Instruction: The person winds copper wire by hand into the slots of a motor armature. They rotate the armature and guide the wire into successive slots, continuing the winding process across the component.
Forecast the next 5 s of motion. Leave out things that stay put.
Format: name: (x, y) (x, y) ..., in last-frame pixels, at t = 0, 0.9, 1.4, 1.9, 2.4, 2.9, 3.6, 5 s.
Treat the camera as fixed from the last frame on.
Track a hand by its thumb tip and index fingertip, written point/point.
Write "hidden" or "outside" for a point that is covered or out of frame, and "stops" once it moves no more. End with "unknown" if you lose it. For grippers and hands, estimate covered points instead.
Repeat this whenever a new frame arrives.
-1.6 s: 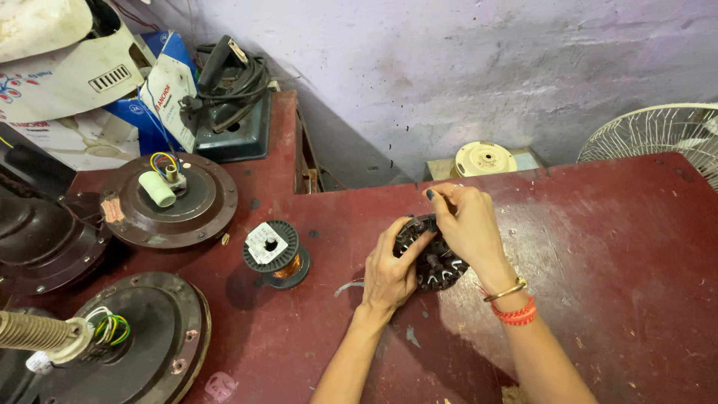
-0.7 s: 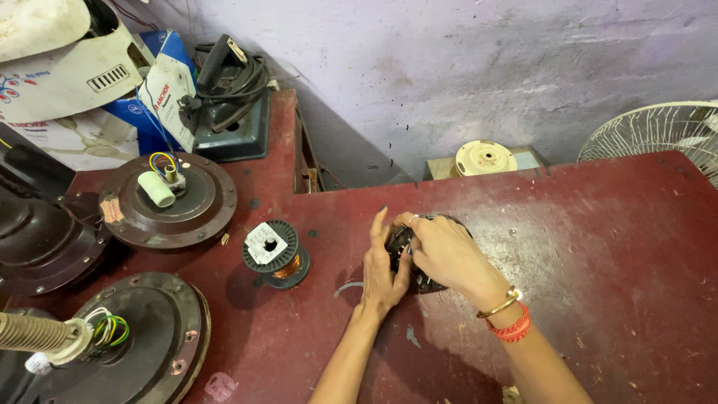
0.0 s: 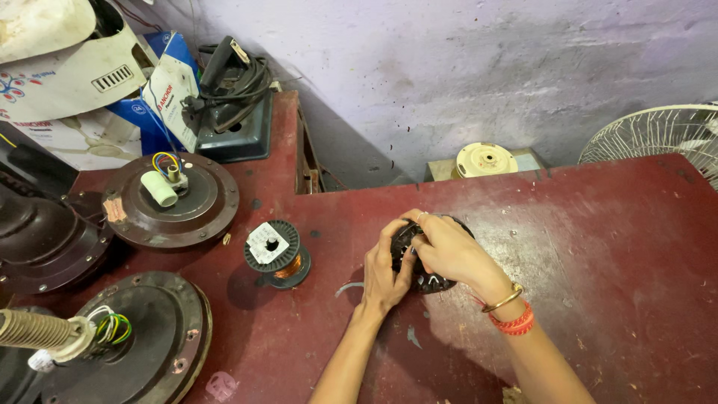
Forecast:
left hand: (414, 245)/(404, 221) (413, 246)/(407, 226) (417, 248)/(409, 228) (417, 248)/(410, 229) (416, 247)/(404, 220) (415, 247)/(407, 220) (415, 247)/(410, 229) (410, 255)/(423, 235)
right hand: (422, 239)/(403, 226) (441, 230)/(439, 231) (446, 246)/(427, 234) (440, 243)/(427, 230) (437, 249)/(425, 239) (445, 245)/(432, 236) (458, 267)/(434, 273) (450, 205)/(431, 182)

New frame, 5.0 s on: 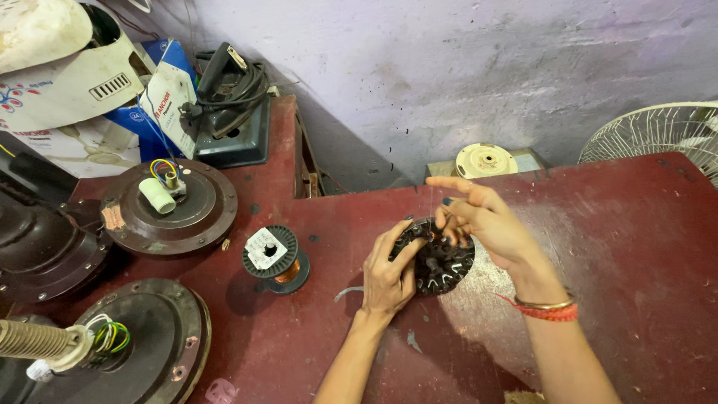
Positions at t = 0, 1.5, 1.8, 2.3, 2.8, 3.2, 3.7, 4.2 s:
left hand: (409, 256)/(422, 237) (413, 252)/(396, 219) (410, 252)/(380, 213) (412, 249)/(400, 217) (415, 248)/(401, 212) (417, 248)/(408, 225) (417, 249)/(410, 226) (414, 249)/(398, 219)
right hand: (448, 207)/(429, 184) (424, 225)/(407, 209) (423, 234)/(400, 214) (420, 248)/(396, 235) (429, 245)/(400, 219) (426, 244)/(414, 213) (444, 248)/(428, 233) (441, 259)/(424, 243)

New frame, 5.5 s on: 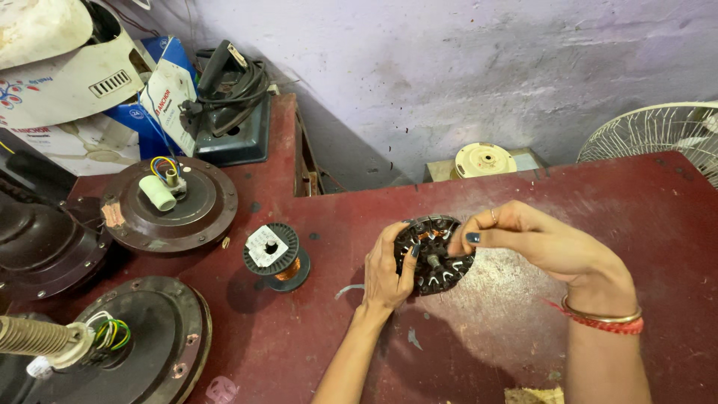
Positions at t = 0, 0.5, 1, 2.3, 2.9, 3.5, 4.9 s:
left hand: (414, 247)/(403, 223) (416, 248)/(405, 224) (414, 248)/(413, 228) (412, 257)/(422, 236) (412, 255)/(421, 233) (412, 256)/(425, 234) (415, 248)/(390, 212)
right hand: (476, 243)/(461, 250) (472, 235)/(461, 252) (482, 218)/(467, 228) (441, 199)/(425, 177) (441, 190)/(420, 181) (439, 195)/(419, 186) (413, 229)/(400, 221)

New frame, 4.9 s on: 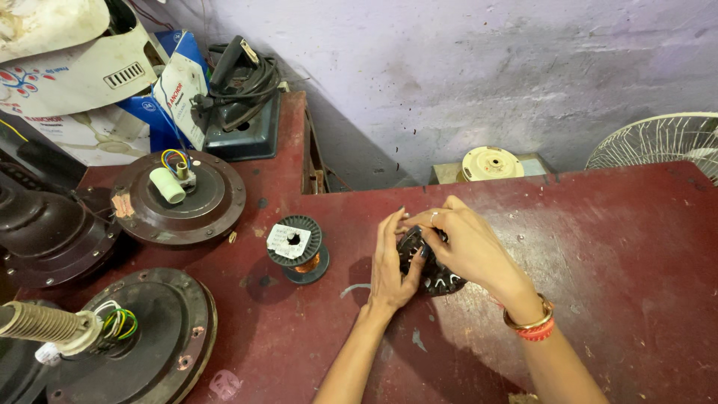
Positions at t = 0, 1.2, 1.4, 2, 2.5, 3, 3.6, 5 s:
left hand: (423, 250)/(399, 212) (422, 250)/(414, 221) (422, 247)/(414, 221) (423, 249)/(416, 224) (423, 248)/(421, 225) (423, 250)/(422, 230) (422, 249)/(422, 231) (418, 257)/(432, 234)
right hand: (422, 230)/(410, 221) (462, 263)/(459, 262) (469, 269)/(463, 262) (475, 242)/(464, 252) (494, 235)/(468, 236) (487, 255)/(502, 264) (490, 232)/(473, 246) (485, 195)/(465, 187)

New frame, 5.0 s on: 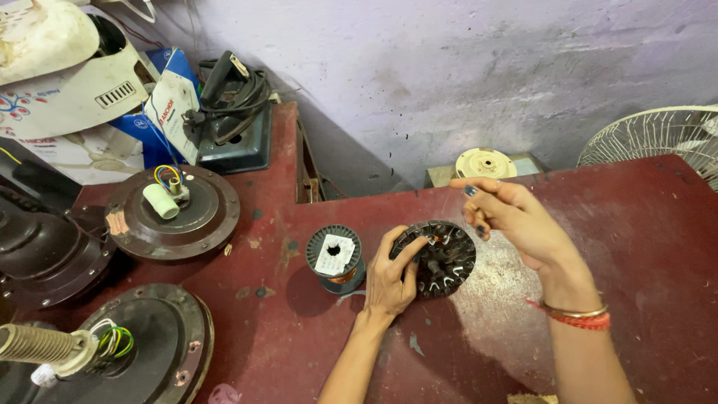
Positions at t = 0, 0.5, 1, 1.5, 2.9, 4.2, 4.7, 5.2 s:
left hand: (412, 260)/(424, 237) (412, 259)/(423, 237) (412, 258)/(418, 235) (415, 253)/(396, 218) (417, 253)/(372, 212) (415, 250)/(406, 226) stops
right hand: (474, 196)/(454, 189) (431, 201)/(418, 182) (426, 201)/(413, 193) (431, 198)/(419, 211) (425, 243)/(401, 224) (463, 251)/(440, 245) (466, 247)/(450, 251) (465, 263)/(447, 271)

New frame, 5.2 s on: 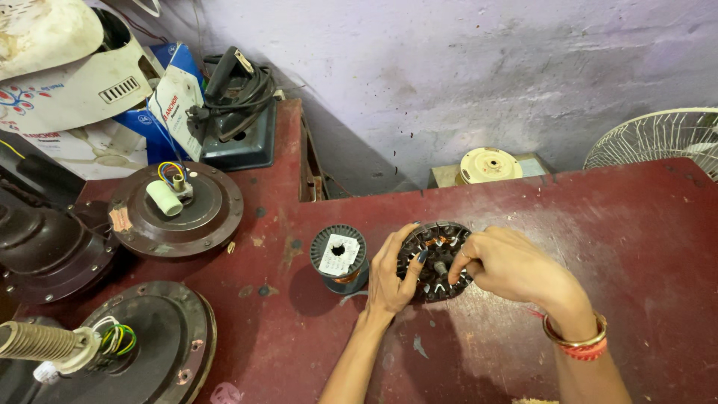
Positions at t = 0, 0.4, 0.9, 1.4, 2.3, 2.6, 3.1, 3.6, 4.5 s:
spool of copper wire: (340, 259) (340, 259) (340, 259) (340, 259) (340, 259) (340, 259) (340, 259) (366, 249) (359, 255)
left hand: (420, 254)/(414, 225) (419, 253)/(412, 226) (419, 255)/(418, 232) (420, 259)/(427, 242) (419, 259)/(426, 241) (411, 258)/(405, 233) (402, 267)/(390, 243) (342, 241)/(343, 234) (335, 247)/(339, 237)
right hand: (471, 267)/(453, 274) (476, 267)/(455, 266) (493, 259)/(494, 275) (491, 233)/(463, 248) (530, 233)/(477, 229) (503, 246)/(473, 244) (502, 272)/(486, 282) (504, 274)/(487, 283) (509, 268)/(487, 274)

